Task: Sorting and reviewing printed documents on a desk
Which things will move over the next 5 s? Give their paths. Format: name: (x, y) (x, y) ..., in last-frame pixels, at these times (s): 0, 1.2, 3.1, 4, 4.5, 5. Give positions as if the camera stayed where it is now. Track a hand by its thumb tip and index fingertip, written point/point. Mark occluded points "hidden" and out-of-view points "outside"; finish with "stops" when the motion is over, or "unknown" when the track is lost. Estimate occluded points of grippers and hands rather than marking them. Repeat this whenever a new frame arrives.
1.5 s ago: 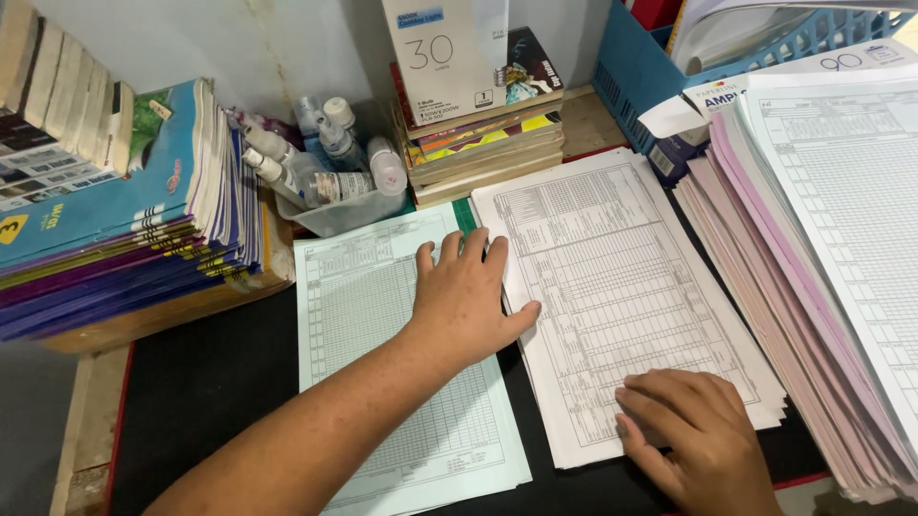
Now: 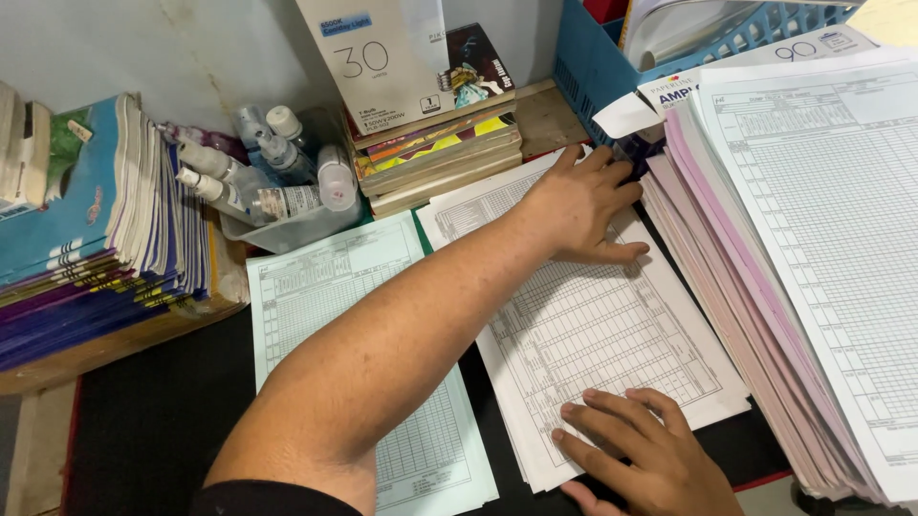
pale green grid form sheet: (839, 244) (839, 244) hidden (301, 413) (339, 395) (340, 391)
left hand: (644, 253)/(629, 199) (610, 285)/(599, 198) (275, 407)/(291, 408) (252, 390)/(243, 394) (266, 379)/(257, 389) (255, 372)/(229, 398)

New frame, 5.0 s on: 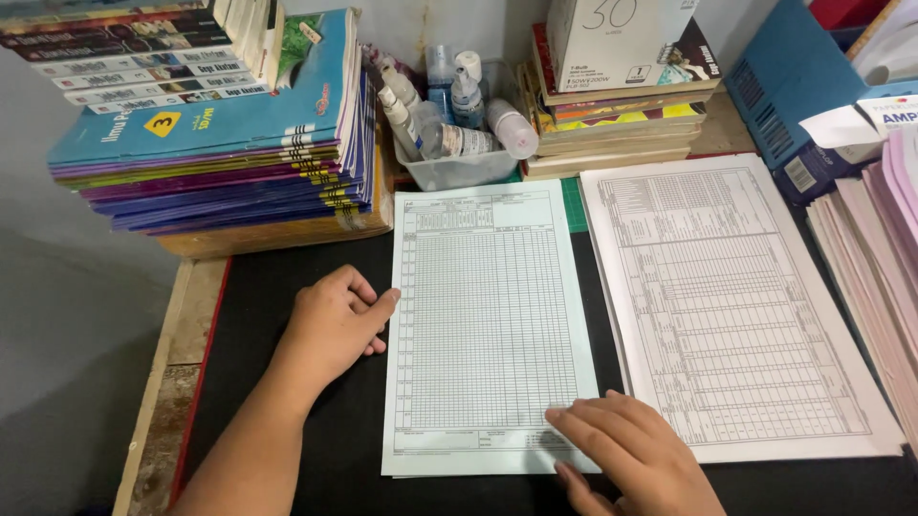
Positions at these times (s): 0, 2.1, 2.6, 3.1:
left hand: (400, 294)/(375, 311) (405, 296)/(393, 313) (381, 271)/(390, 304) (380, 270)/(391, 306)

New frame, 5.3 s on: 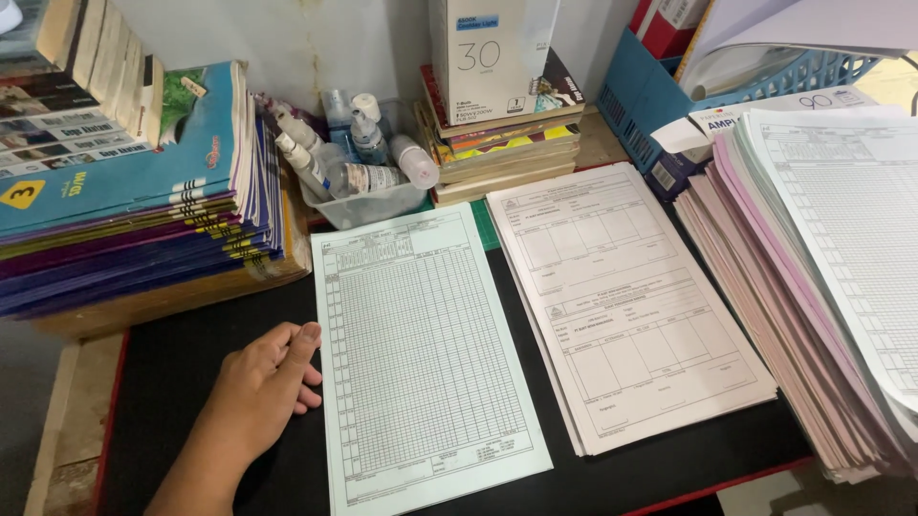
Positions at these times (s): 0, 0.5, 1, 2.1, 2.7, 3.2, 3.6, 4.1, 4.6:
pale green grid form sheet: (861, 236) hidden hidden (429, 353) (426, 356) (413, 356) (416, 354) (413, 356) (421, 348)
left hand: (312, 327)/(324, 359) (312, 327)/(325, 356) (305, 332)/(315, 338) (336, 325)/(306, 269) (320, 321)/(300, 263) (339, 324)/(312, 273) (349, 336)/(322, 285) (355, 343)/(333, 297) (353, 344)/(332, 298)

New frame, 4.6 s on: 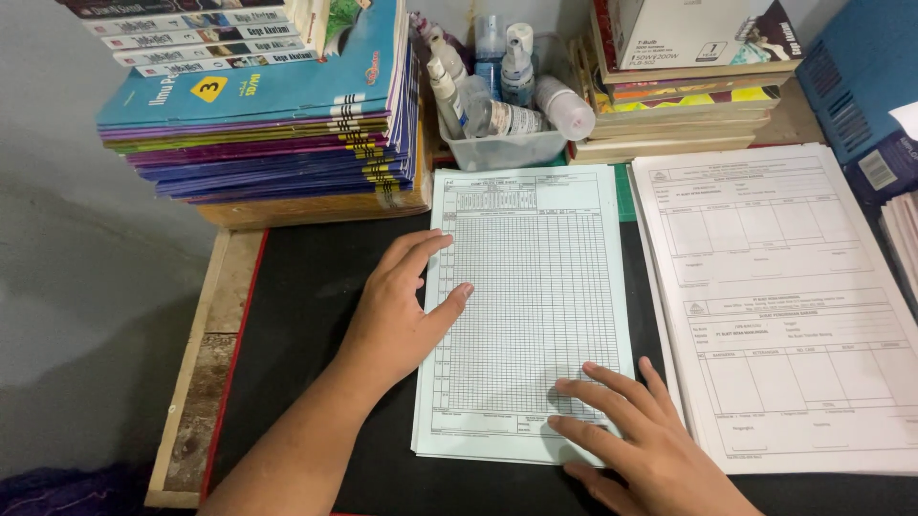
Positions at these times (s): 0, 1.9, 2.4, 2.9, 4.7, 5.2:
white checklist sheet: hidden hidden hidden outside (793, 304) (793, 304)
pale green grid form sheet: hidden hidden outside outside hidden (708, 285)
left hand: (466, 290)/(453, 240) (463, 299)/(461, 259) (467, 301)/(462, 262) (467, 307)/(461, 265) (470, 300)/(466, 261) (503, 338)/(524, 286)

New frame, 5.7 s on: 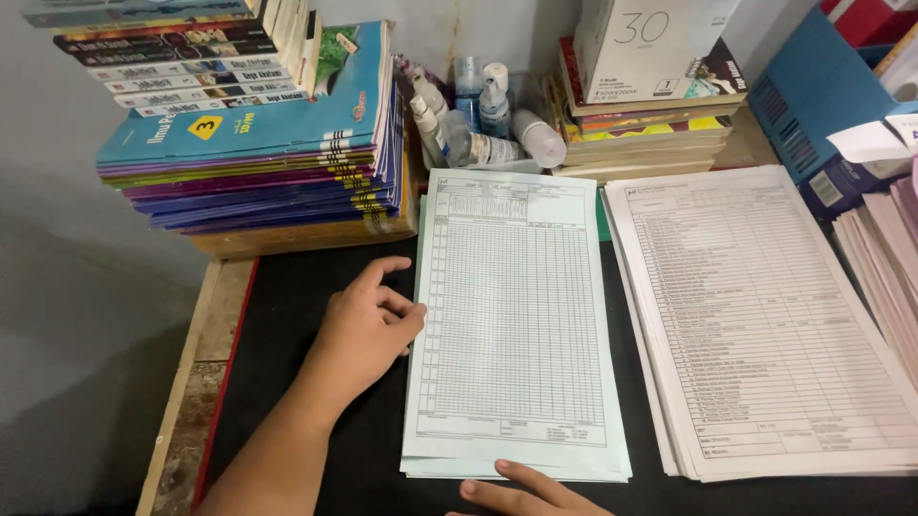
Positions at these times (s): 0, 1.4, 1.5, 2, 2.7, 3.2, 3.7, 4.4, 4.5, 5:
pale green grid form sheet: (511, 315) (513, 333) (512, 333) (509, 331) (512, 330) (518, 329) stops
left hand: (423, 312)/(414, 268) (440, 327)/(418, 296) (441, 327)/(417, 295) (442, 324)/(416, 283) (453, 330)/(420, 265) (457, 344)/(421, 263) stops
right hand: outside/(447, 512) (552, 479)/(543, 447) (552, 481)/(542, 450) (555, 479)/(542, 450) (569, 485)/(551, 443) (586, 310)/(589, 244) (573, 284)/(574, 216) (568, 267)/(600, 194) (572, 261)/(601, 193) (578, 267)/(601, 212)

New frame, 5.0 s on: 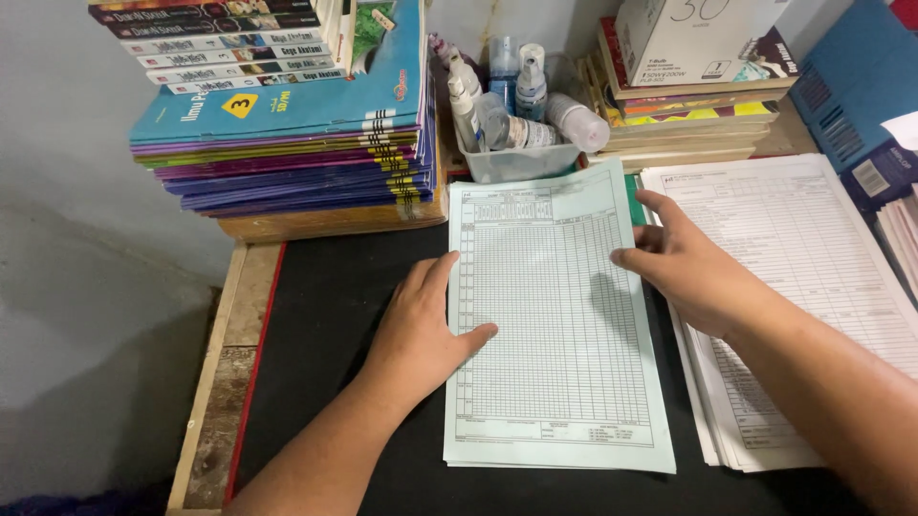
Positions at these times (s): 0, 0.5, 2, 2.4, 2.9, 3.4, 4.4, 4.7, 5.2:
pale green grid form sheet: (552, 315) (573, 323) (650, 260) (696, 210) (542, 302) (538, 309) (532, 321) (501, 319) (495, 367)
stack of pale green forms: (552, 315) (573, 323) (649, 260) (696, 210) (542, 299) (521, 407) (531, 321) (500, 319) (494, 367)
left hand: (486, 330)/(451, 251) (494, 313)/(446, 242) (490, 297)/(460, 256) (486, 304)/(465, 259) (311, 327)/(256, 342) (335, 420)/(289, 399) (355, 388)/(327, 367) (350, 387)/(322, 360) (339, 360)/(333, 327)
right hand: (614, 255)/(636, 200) (644, 305)/(623, 257) (757, 291)/(734, 261) (873, 255)/(849, 232) (719, 304)/(774, 321) (675, 370)/(673, 338) (668, 334)/(640, 330) (674, 335)/(643, 318) (656, 345)/(628, 309)

